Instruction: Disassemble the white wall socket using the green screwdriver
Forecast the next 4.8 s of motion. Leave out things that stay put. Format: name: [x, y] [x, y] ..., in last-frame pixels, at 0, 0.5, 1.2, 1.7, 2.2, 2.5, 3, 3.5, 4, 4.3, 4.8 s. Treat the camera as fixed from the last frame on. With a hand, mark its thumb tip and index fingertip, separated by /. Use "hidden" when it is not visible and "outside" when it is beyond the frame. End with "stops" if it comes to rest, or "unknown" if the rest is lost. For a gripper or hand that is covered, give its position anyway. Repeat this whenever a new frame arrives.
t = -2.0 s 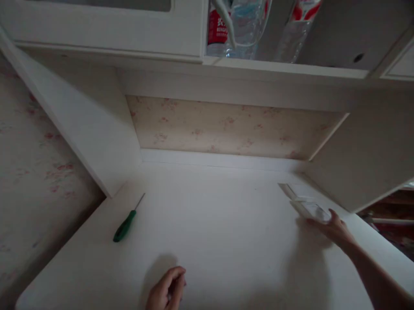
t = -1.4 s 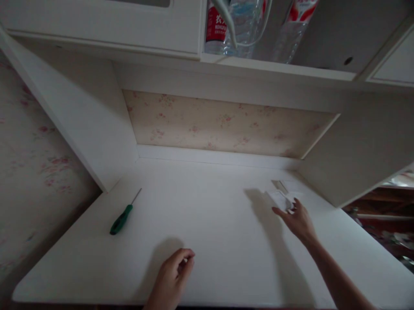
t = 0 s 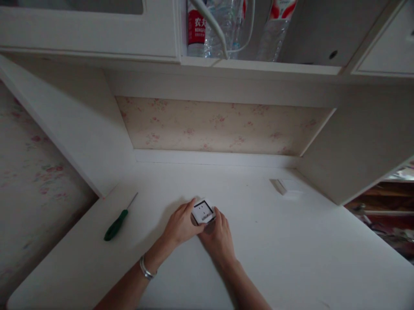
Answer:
green screwdriver: [120, 220] [120, 220] [120, 220] [119, 221] [188, 246] [236, 211] [213, 189] [204, 188] [199, 188] [198, 190] [197, 192]
white socket cover frame: [201, 210] [164, 182] [154, 178] stops
white socket back box: [206, 221] [198, 217] [194, 218] stops
left hand: [201, 224]/[197, 198] [169, 188]/[160, 179] [144, 193]/[140, 188] [129, 219]/[124, 226] [189, 232]/[200, 234] [197, 222]/[200, 234] [197, 224]/[189, 201] [194, 223]/[190, 201] stops
right hand: [203, 228]/[214, 207] [198, 229]/[213, 207] [210, 221]/[212, 214] [205, 237]/[203, 233] [192, 261]/[186, 243] [229, 205]/[229, 201] [227, 176]/[216, 185] [215, 176]/[207, 185] [208, 170]/[204, 178] [201, 170]/[202, 183] [200, 183]/[210, 187]

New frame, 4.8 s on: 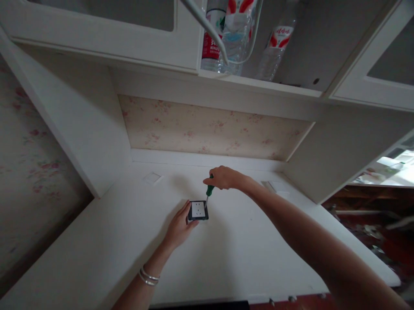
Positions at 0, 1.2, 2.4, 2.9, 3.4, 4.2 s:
right hand: [206, 182]/[215, 185] [203, 186]/[217, 188] [208, 188]/[201, 181] [204, 187]/[205, 182] [208, 184]/[208, 182] [208, 194]/[203, 184]

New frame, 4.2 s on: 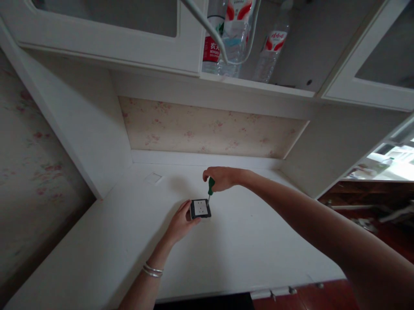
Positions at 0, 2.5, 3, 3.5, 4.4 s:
green screwdriver: [211, 188] [212, 189] [203, 190] [197, 192] [195, 194]
right hand: [210, 190]/[204, 182] [213, 187]/[209, 187] [207, 186]/[202, 185] [200, 190]/[196, 188] [191, 189]/[194, 188]

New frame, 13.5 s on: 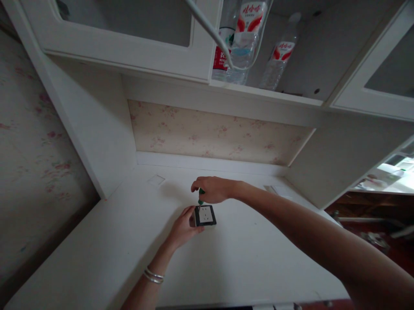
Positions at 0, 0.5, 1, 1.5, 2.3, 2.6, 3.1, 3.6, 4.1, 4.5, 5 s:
green screwdriver: [201, 198] [202, 196] [201, 200] [201, 196] [201, 199] [201, 199] [202, 198] [228, 199] [245, 220] [234, 230] [234, 229]
dark-rimmed socket module: [206, 214] [205, 214] [206, 215] [205, 215] [205, 214] [205, 214] [206, 215] [206, 216] [208, 214] [208, 212] [214, 224]
white socket back box: [202, 223] [202, 223] [203, 224] [202, 224] [202, 223] [202, 223] [203, 224] [208, 225] [216, 226] [213, 213] [213, 213]
right hand: [201, 197]/[192, 193] [197, 199]/[194, 192] [199, 194]/[196, 194] [197, 198]/[195, 193] [197, 193]/[195, 190] [197, 194]/[195, 189] [205, 199]/[194, 195] [234, 200]/[231, 194] [249, 224]/[248, 219] [239, 239]/[234, 228] [230, 223]/[221, 218]

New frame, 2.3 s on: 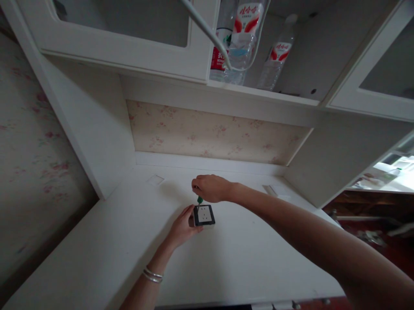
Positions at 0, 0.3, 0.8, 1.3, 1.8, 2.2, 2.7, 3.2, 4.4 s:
green screwdriver: [200, 199] [199, 199] [200, 198] [227, 199] [244, 220] [233, 229] stops
dark-rimmed socket module: [204, 214] [204, 214] [205, 215] [205, 216] [207, 214] [207, 212] [212, 224] [207, 227] [209, 230]
white socket back box: [201, 223] [201, 223] [201, 223] [207, 225] [214, 225] [211, 213] stops
right hand: [196, 192]/[194, 190] [196, 194]/[194, 189] [204, 198]/[193, 195] [232, 200]/[229, 194] [248, 223]/[247, 219] [237, 238]/[232, 227] [229, 223]/[220, 218] [220, 232]/[216, 225] [224, 237]/[219, 229]

